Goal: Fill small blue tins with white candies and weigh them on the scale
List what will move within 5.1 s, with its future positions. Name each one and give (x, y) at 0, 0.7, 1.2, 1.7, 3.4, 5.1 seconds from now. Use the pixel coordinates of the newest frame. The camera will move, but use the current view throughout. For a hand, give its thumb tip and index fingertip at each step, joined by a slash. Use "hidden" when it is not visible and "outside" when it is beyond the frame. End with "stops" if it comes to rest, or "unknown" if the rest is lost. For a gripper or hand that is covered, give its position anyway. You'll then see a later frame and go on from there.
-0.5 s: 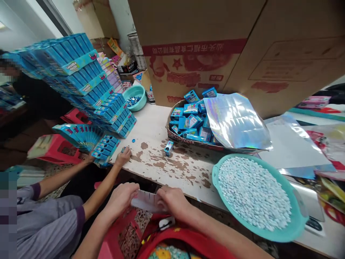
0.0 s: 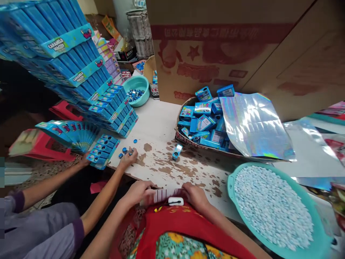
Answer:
folded holographic card with white back: (165, 196) (174, 188) (170, 191) (182, 199) (246, 132) (325, 145)
small blue tin: (177, 152) (156, 144) (142, 144) stops
teal basket of white candies: (275, 207) (275, 207) (275, 207) (275, 207) (275, 207) (258, 202)
right hand: (186, 189)/(184, 191) (179, 183)/(182, 189) (183, 187)/(184, 188) (203, 194)/(204, 195) unknown

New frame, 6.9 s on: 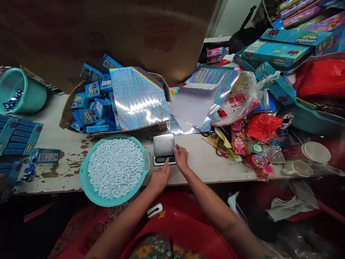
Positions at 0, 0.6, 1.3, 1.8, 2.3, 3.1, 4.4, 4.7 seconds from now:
small blue tin: hidden hidden (89, 125) (141, 161) (144, 161) (99, 174) (101, 160) (101, 160)
left hand: (168, 173)/(170, 166) (153, 170)/(156, 162) (113, 160)/(113, 156) (98, 158)/(102, 159) unknown
right hand: (175, 148)/(176, 145) (172, 145)/(176, 138) (85, 132)/(89, 124) (142, 152)/(137, 149) (156, 151)/(138, 145) (96, 177)/(99, 169) (97, 167)/(99, 158) (97, 166)/(99, 157)

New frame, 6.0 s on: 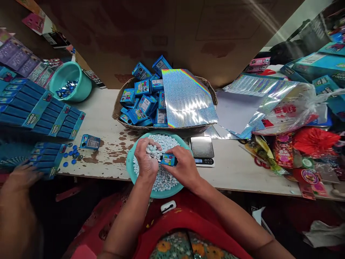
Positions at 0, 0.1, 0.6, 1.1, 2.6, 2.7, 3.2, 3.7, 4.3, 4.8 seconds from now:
small blue tin: (167, 159) (167, 157) (168, 155) (167, 156) (209, 143) stops
small blue tin: hidden hidden hidden (154, 119) (153, 119) (179, 150) (211, 185) (234, 185) (232, 178) (240, 177)
right hand: (164, 162)/(166, 154) (163, 162)/(166, 153) (165, 159)/(168, 150) (164, 158)/(168, 150) (214, 153)/(220, 143) (192, 166)/(196, 146) (207, 194)/(210, 186) (228, 187)/(231, 184) (228, 177)/(230, 176) (236, 175)/(237, 175)

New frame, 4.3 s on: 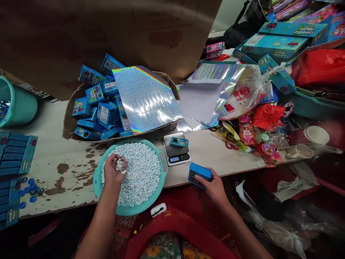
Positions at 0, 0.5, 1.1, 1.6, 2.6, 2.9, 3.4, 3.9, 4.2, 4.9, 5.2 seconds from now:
small blue tin: (179, 142) (179, 142) (179, 142) (179, 142) (179, 142) (179, 142) (179, 142) (179, 142) (174, 141) (60, 171) (60, 171)
small blue tin: (200, 176) (208, 171) (211, 169) (210, 163) (211, 167) (211, 167) (214, 168) (212, 170) (213, 173) (213, 176) (210, 176)
left hand: (118, 153)/(119, 159) (172, 120)/(172, 132) (170, 119)/(169, 130) (141, 152)/(137, 162) (148, 155)/(144, 154) (176, 140)/(178, 139) (174, 131)/(176, 129) (173, 136)/(174, 134) (194, 144)/(196, 144) (143, 156)/(144, 155) (138, 158)/(139, 158)
right hand: (197, 176)/(201, 171) (205, 171)/(207, 168) (208, 169)/(211, 167) (210, 159)/(210, 158) (211, 164)/(212, 162) (212, 165)/(212, 163) (214, 165)/(214, 164) (213, 168)/(213, 166) (214, 171)/(213, 169) (213, 174)/(213, 171) (210, 173)/(211, 170)

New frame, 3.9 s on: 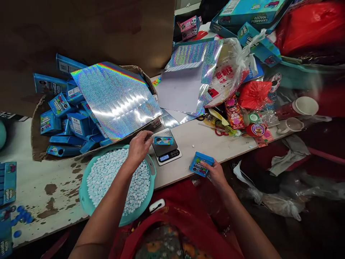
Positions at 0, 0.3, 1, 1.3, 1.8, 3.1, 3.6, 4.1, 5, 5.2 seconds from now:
small blue tin: (163, 141) (159, 141) (48, 192) stops
small blue tin: (201, 165) (202, 168) (203, 171) (201, 171) (204, 168) (137, 190) (142, 183) (123, 187) (96, 209) (91, 211)
left hand: (152, 138)/(154, 135) (177, 143)/(180, 142) (125, 164)/(128, 162) (121, 168)/(123, 168) (161, 142)/(161, 134) (131, 205)/(124, 196) (100, 182)/(92, 175) (105, 175)/(109, 178) (38, 208)/(57, 207) (25, 212)/(48, 211)
right hand: (202, 162)/(204, 159) (203, 165)/(204, 162) (203, 168)/(204, 164) (200, 168)/(201, 164) (203, 165)/(205, 161) (139, 172)/(139, 172) (136, 187)/(144, 171) (116, 196)/(126, 178) (93, 218)/(95, 202) (86, 221)/(92, 203)

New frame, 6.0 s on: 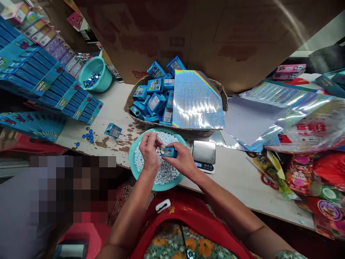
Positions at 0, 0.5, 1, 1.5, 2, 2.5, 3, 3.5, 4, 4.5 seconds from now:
small blue tin: (168, 152) (171, 151) (178, 147) (166, 151) (166, 149) (166, 147) (177, 147) (210, 144) (214, 146) (214, 146)
small blue tin: hidden hidden hidden (152, 118) (152, 118) (152, 118) (152, 118) (156, 115) (168, 136) (175, 170)
left hand: (154, 133)/(156, 137) (151, 130)/(153, 132) (165, 141)/(164, 144) (150, 130)/(151, 136) (152, 128)/(154, 135) (159, 126)/(158, 136) (163, 137)/(163, 140) (156, 119)/(159, 114) (160, 136)/(160, 133) unknown
right hand: (163, 157)/(165, 148) (168, 156)/(171, 146) (175, 151)/(180, 144) (163, 156)/(166, 147) (164, 153)/(167, 145) (163, 151)/(165, 144) (175, 152)/(179, 143) (208, 147)/(214, 142) (191, 155)/(201, 141) (178, 176)/(180, 163)

